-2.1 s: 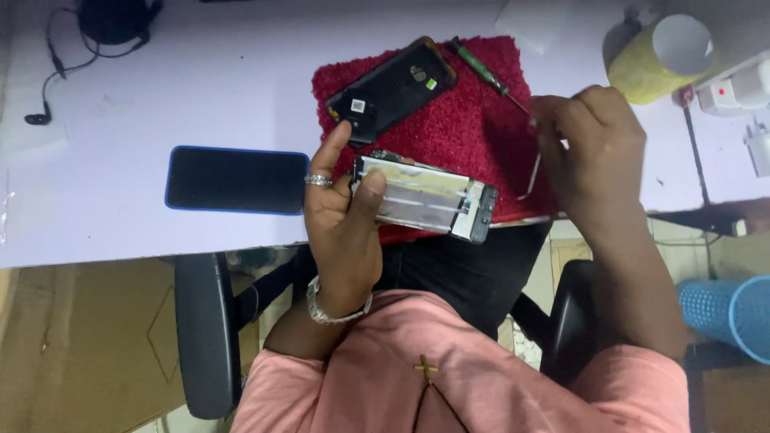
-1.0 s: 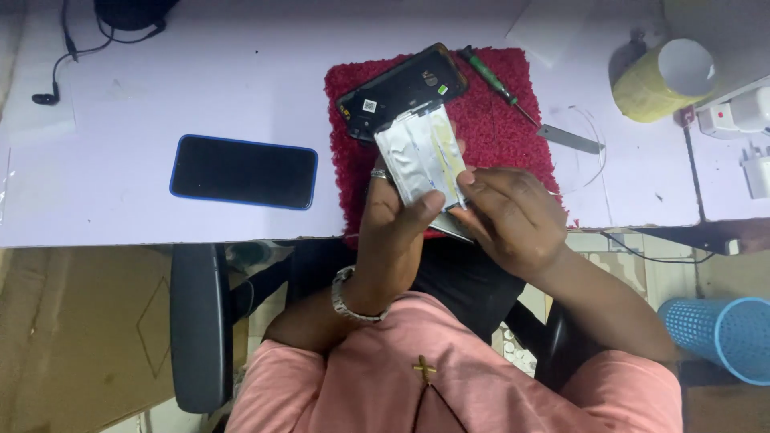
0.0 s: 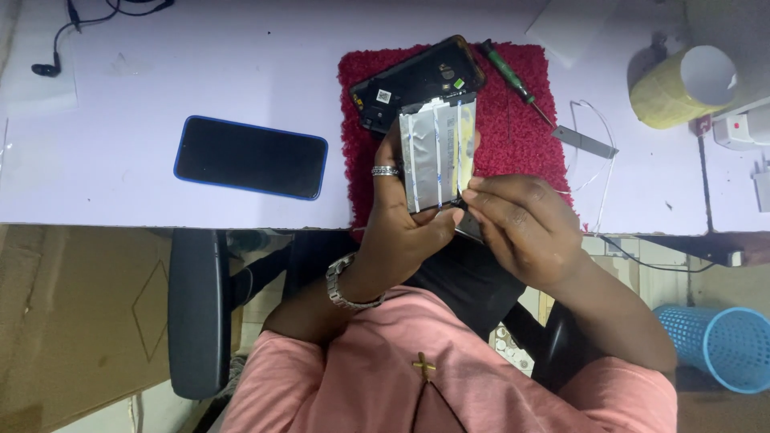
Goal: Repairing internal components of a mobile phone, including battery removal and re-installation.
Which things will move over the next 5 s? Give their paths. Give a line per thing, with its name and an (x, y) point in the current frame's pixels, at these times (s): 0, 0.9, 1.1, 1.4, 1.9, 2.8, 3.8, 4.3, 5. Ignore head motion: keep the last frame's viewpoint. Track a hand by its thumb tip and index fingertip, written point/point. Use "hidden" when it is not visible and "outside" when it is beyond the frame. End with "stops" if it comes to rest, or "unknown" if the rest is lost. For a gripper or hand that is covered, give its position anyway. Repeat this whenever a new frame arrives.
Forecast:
silver phone battery: (437, 154) (474, 209) (484, 221) (485, 213) (448, 187) (445, 165) (452, 165) (461, 179) (496, 219)
thin white adhesive backing strip: (458, 150) (523, 171) (546, 172) (562, 126) (590, 45) stops
thin white adhesive backing strip: (437, 156) (471, 212) (480, 222) (478, 215) (444, 189) (449, 167) (454, 169) (465, 195) hidden
thin white adhesive backing strip: (414, 162) (450, 207) (459, 217) (459, 208) (421, 186) (425, 168) (433, 171) (438, 184) (474, 217)
left hand: (456, 214)/(406, 125) (471, 254)/(459, 175) (473, 269)/(474, 186) (484, 263)/(479, 184) (454, 244)/(428, 156) (429, 211)/(437, 144) (442, 215)/(438, 144) (461, 233)/(438, 160) (485, 262)/(496, 195)
right hand: (479, 215)/(470, 194) (547, 145)/(547, 150) (606, 108)/(599, 117) (613, 95)/(651, 55) (503, 215)/(474, 201) (447, 228)/(456, 214) (461, 218)/(466, 212) (495, 209)/(501, 200) (670, 102)/(693, 39)

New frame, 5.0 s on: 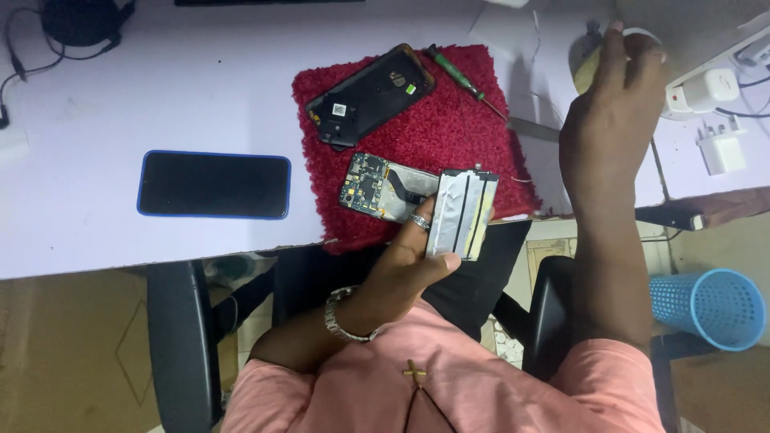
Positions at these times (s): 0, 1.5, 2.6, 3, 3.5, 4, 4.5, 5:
silver phone battery: (462, 215) (417, 179) (413, 176) (408, 175) (417, 173) (472, 225) (470, 215) (459, 222)
thin white adhesive backing strip: (440, 216) (404, 187) (401, 184) (398, 183) (403, 182) (457, 217) (458, 210) (450, 214)
left hand: (456, 258)/(459, 192) (339, 216)/(410, 146) (343, 224)/(396, 155) (340, 226)/(393, 151) (383, 204)/(407, 158) (457, 243)/(468, 189) (449, 231)/(467, 194) (439, 231)/(457, 199)
right hand: (608, 85)/(615, 26) (415, 233)/(415, 231) (411, 231)/(409, 225) (405, 228)/(408, 224) (409, 226)/(411, 224) (460, 222)/(503, 154) (455, 218)/(480, 170) (449, 212)/(458, 190)

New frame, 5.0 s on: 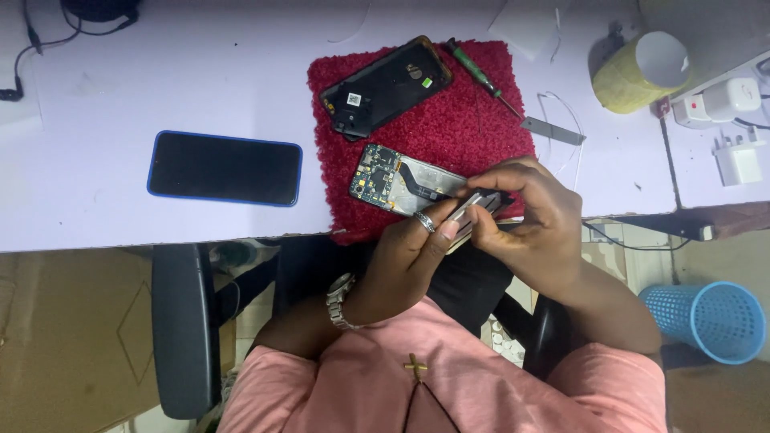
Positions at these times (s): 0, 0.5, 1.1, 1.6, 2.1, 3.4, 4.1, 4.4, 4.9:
silver phone battery: (474, 216) (466, 210) (478, 191) (481, 189) (479, 188) (452, 189) (471, 197) (471, 198) (478, 201)
thin white adhesive backing strip: (464, 208) (458, 203) hidden hidden hidden (436, 186) hidden hidden hidden
left hand: (453, 225)/(472, 193) (446, 220)/(462, 185) (459, 219)/(478, 175) (459, 223)/(478, 176) (458, 223)/(477, 176) (426, 211)/(437, 166) (453, 220)/(464, 175) (454, 221)/(465, 174) (458, 227)/(473, 181)
right hand: (465, 206)/(475, 184) (512, 180)/(491, 169) (481, 208)/(473, 207) (481, 205)/(471, 206) (475, 204)/(466, 204) (472, 216)/(470, 199) (479, 198)/(482, 195) (473, 197)/(483, 198) (485, 196)/(491, 207)

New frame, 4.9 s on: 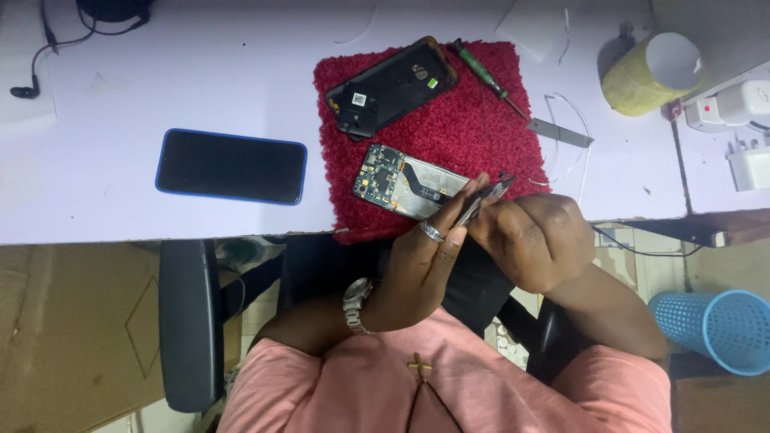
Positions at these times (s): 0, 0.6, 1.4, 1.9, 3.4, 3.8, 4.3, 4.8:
silver phone battery: (481, 202) (457, 198) (425, 173) (443, 185) (537, 164) (450, 164) (428, 191) (426, 189)
thin white adhesive backing strip: hidden (451, 211) (459, 413) hidden hidden hidden hidden hidden
left hand: (461, 229)/(477, 182) (430, 214)/(440, 172) (371, 187)/(414, 144) (402, 196)/(418, 159) (341, 335)/(337, 323) (446, 277)/(479, 254) (372, 249)/(391, 225) (374, 236)/(391, 206)
right hand: (489, 197)/(494, 209) (475, 213)/(483, 223) (484, 375)/(480, 361) (496, 249)/(507, 219) (562, 204)/(554, 117) (452, 221)/(444, 181) (420, 226)/(411, 179) (422, 224)/(416, 168)

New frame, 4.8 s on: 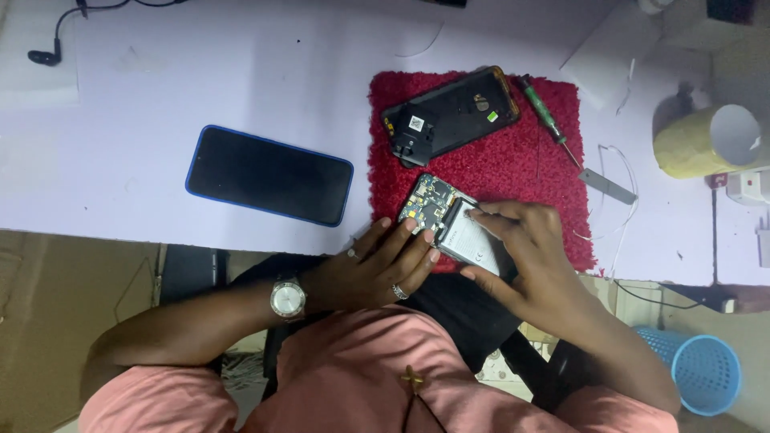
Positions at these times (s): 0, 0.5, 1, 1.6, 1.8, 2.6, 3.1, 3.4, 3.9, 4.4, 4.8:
silver phone battery: (476, 238) (480, 239) (487, 247) (487, 247) (485, 277) (491, 240) (483, 239) (480, 240) (477, 238) stops
left hand: (415, 278)/(438, 252) (413, 277)/(438, 251) (415, 273)/(438, 249) (443, 292)/(465, 282) (466, 316)/(481, 327) (441, 300)/(437, 220) (435, 298)/(433, 212) (437, 296)/(433, 211) (436, 293)/(433, 210) (436, 292)/(433, 208) (441, 280)/(439, 215)
right hand: (465, 272)/(470, 215) (465, 274)/(483, 220) (479, 284)/(505, 223) (479, 281)/(508, 240) (476, 320)/(508, 272) (496, 277)/(487, 245) (486, 277)/(479, 246) (480, 277)/(476, 245) (475, 282)/(472, 242) (472, 286)/(469, 238) (462, 298)/(472, 237)

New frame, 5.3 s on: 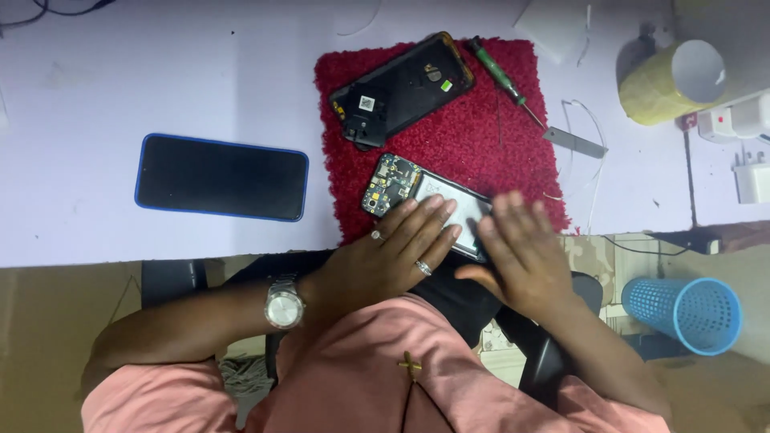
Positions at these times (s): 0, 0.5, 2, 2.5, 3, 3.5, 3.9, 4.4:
left hand: (437, 260)/(460, 228) (437, 254)/(457, 219) (430, 272)/(447, 255) (435, 273)/(448, 253) (433, 271)/(448, 254) (434, 273)/(448, 255) (399, 266)/(402, 244) (394, 247)/(404, 236)
right hand: (456, 276)/(484, 222) (455, 256)/(463, 216) (429, 225)/(408, 204) (426, 222)/(409, 210) (424, 220)/(417, 216) (422, 210)/(411, 215) (429, 214)/(416, 214) (434, 217)/(417, 215)

